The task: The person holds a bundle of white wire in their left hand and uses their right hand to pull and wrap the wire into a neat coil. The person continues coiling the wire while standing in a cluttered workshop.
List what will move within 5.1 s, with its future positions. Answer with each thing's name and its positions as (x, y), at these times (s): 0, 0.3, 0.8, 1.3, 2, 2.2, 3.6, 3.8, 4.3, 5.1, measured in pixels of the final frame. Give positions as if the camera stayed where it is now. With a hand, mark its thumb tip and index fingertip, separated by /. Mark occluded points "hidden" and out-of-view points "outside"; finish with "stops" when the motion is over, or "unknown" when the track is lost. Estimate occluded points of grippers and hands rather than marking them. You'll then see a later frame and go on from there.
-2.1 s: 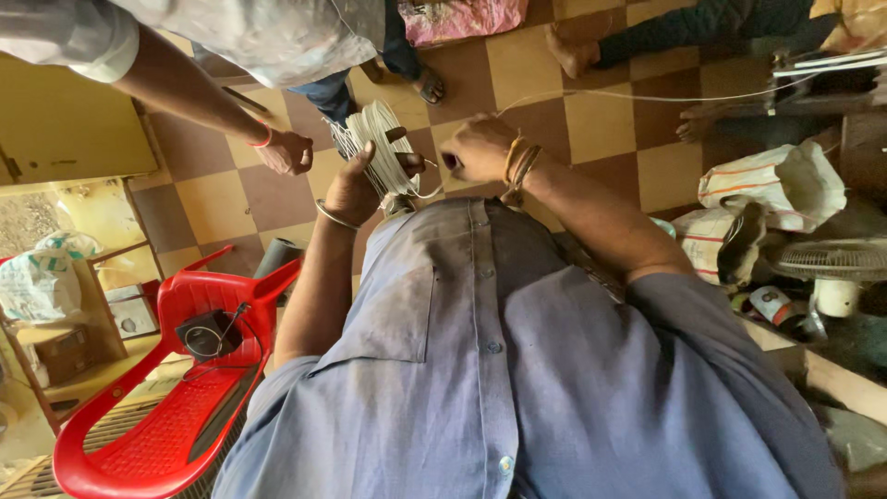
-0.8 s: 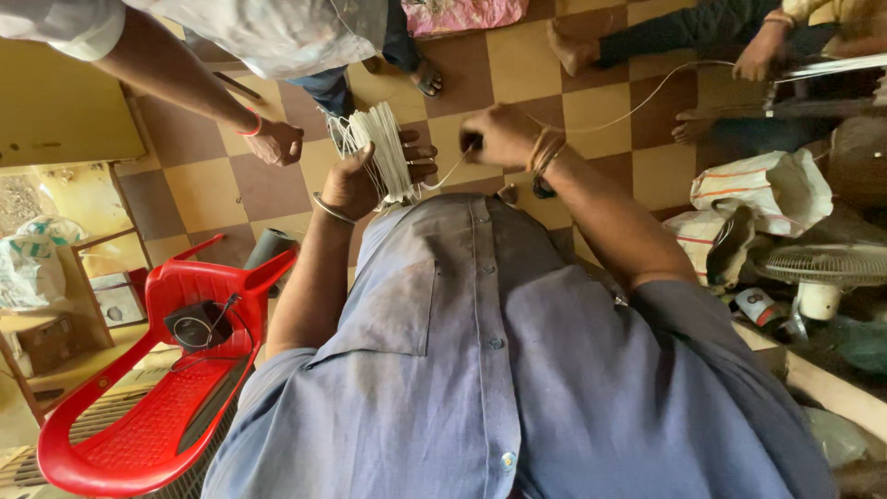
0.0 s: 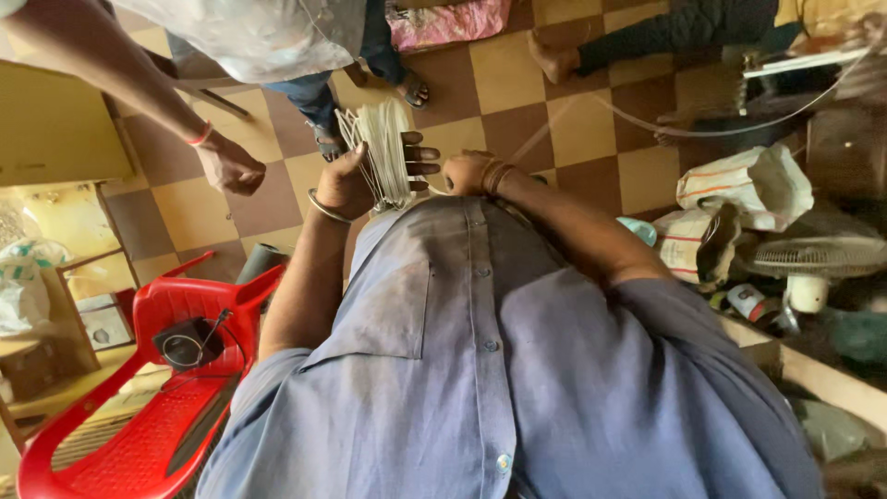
coil of white wire: (383, 152) (385, 151) (379, 154) (358, 163) (347, 172) (369, 160) (360, 161) (372, 163) (370, 170) (407, 157)
left hand: (357, 150)/(418, 137) (353, 152)/(416, 152) (345, 153)/(403, 147) (357, 159)/(392, 146) (359, 173)/(374, 160) (368, 165)/(379, 167) (375, 166)/(382, 160) (375, 167)/(383, 160) (375, 166)/(381, 158) (405, 151)/(405, 143)
right hand: (452, 195)/(453, 186) (448, 104)/(459, 99) (452, 177)/(460, 165) (453, 174)/(454, 166) (492, 103)/(502, 96) (456, 160)/(461, 149) (470, 182)/(469, 169) (469, 159)/(474, 150) (505, 163)/(505, 140) (453, 174)/(460, 114)

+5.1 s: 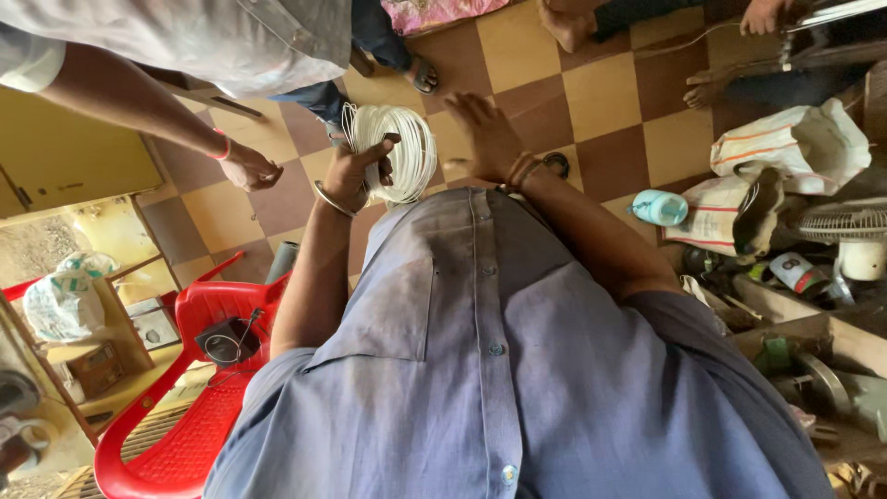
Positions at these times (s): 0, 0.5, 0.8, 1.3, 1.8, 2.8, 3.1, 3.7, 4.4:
coil of white wire: (392, 150) (394, 148) (390, 148) (395, 143) (390, 145) (408, 143) (399, 145) (412, 153) (426, 153)
left hand: (389, 144)/(389, 134) (403, 149)/(408, 141) (405, 144)/(405, 150) (405, 145)/(410, 140) (394, 135)/(404, 141) (406, 135)/(415, 139) (411, 139)/(420, 131) (377, 134)/(404, 147) (419, 139)/(418, 154)
right hand: (446, 162)/(448, 96) (479, 151)/(491, 145) (527, 158)/(517, 108) (453, 132)/(461, 126) (493, 138)/(489, 80) (498, 148)/(506, 137) (472, 85)/(476, 75) (516, 83)/(521, 79) (513, 126)/(518, 122)

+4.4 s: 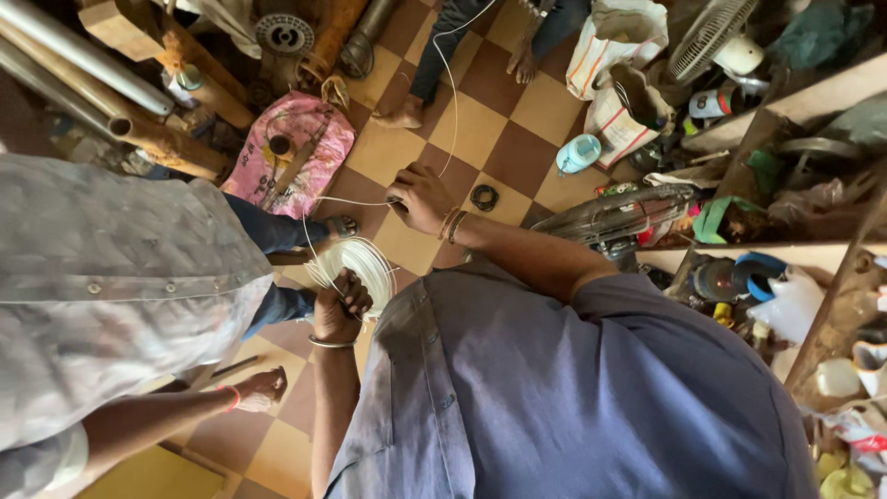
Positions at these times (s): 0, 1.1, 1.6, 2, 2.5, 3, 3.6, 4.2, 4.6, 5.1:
coil of white wire: (355, 274) (366, 271) (347, 262) (366, 255) (386, 241) (364, 226) (359, 234) (366, 238) (350, 236) (361, 234)
left hand: (342, 271)/(351, 280) (368, 261)/(368, 261) (322, 259)/(333, 257) (357, 243)/(373, 253) (377, 217)/(385, 217) (344, 213)/(360, 221) (346, 220)/(360, 222) (352, 224)/(367, 235) (347, 197)/(359, 202) (358, 232)/(370, 237)
right hand: (393, 205)/(393, 200) (385, 239)/(362, 219) (425, 180)/(425, 187) (396, 180)/(393, 201) (376, 193)/(358, 199) (483, 139)/(483, 147) (351, 177)/(334, 186) (403, 183)/(400, 193) (371, 187)/(359, 192) (431, 169)/(424, 182)

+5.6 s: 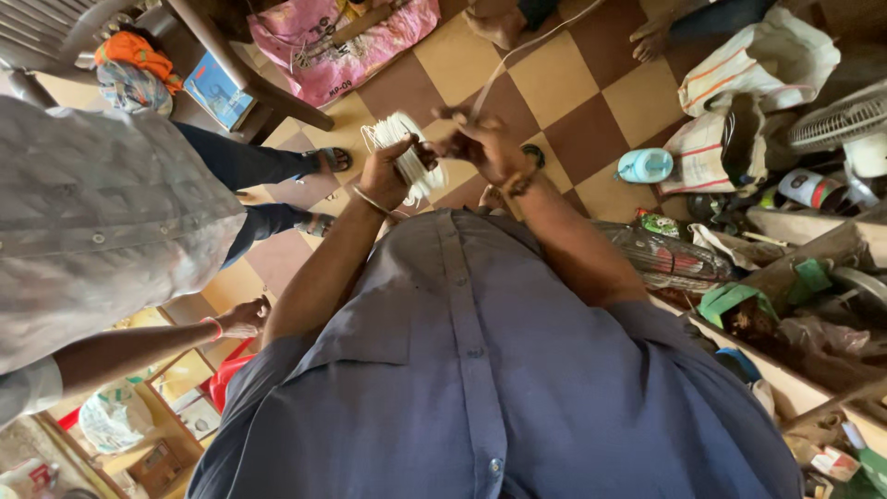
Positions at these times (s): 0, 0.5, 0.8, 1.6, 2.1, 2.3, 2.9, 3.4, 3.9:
coil of white wire: (403, 155) (381, 154) (396, 158) (410, 142) (406, 99) (402, 106) (426, 137) (442, 110) (519, 75)
left hand: (407, 132)/(420, 132) (398, 157)/(405, 163) (403, 151)/(411, 156) (425, 158)/(431, 168) (404, 85)/(414, 80) (398, 87)/(409, 90) (429, 151)/(430, 164) (458, 135)/(461, 140) (511, 128)/(501, 108)
right hand: (460, 113)/(438, 113) (477, 104)/(490, 54) (438, 145)/(428, 118) (464, 137)/(453, 85) (507, 80)/(484, 70) (538, 81)/(539, 83) (422, 83)/(411, 87) (458, 107)/(436, 135) (506, 89)/(488, 103)

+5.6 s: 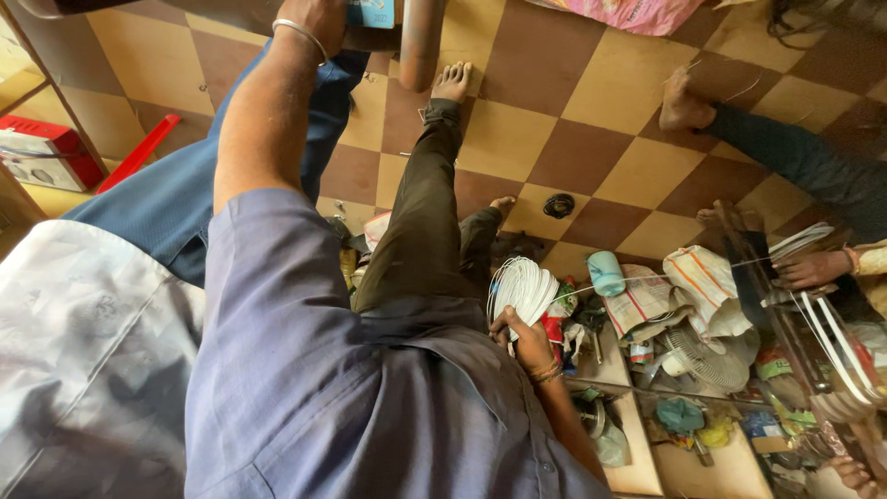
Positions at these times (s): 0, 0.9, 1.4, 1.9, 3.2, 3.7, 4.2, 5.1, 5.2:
coil of white wire: (523, 291) (509, 296) (510, 300) (511, 296) (511, 306) (506, 309) (504, 322) (560, 425) (568, 429)
right hand: (508, 301)/(491, 326) (500, 306)/(483, 329) (503, 313)/(488, 334) (502, 311)/(488, 331) (501, 319)/(484, 341) (496, 324)/(478, 346) (492, 326)/(471, 346) (535, 419)/(523, 421) (537, 422)/(526, 422)

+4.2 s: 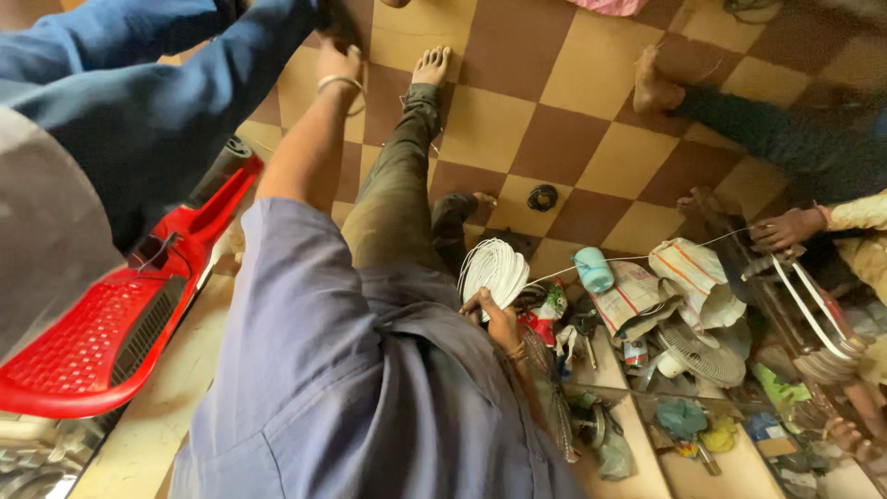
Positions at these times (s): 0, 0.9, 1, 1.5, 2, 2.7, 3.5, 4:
coil of white wire: (493, 274) (560, 384) (569, 390) (594, 402) (615, 404) (527, 373) (524, 384) (492, 392)
right hand: (481, 278)/(460, 304) (533, 382)/(519, 387) (535, 386)/(523, 388) (581, 441)/(577, 410) (683, 437)/(694, 409) (660, 367)/(653, 337) (553, 374)/(578, 347) (576, 426)/(596, 379)

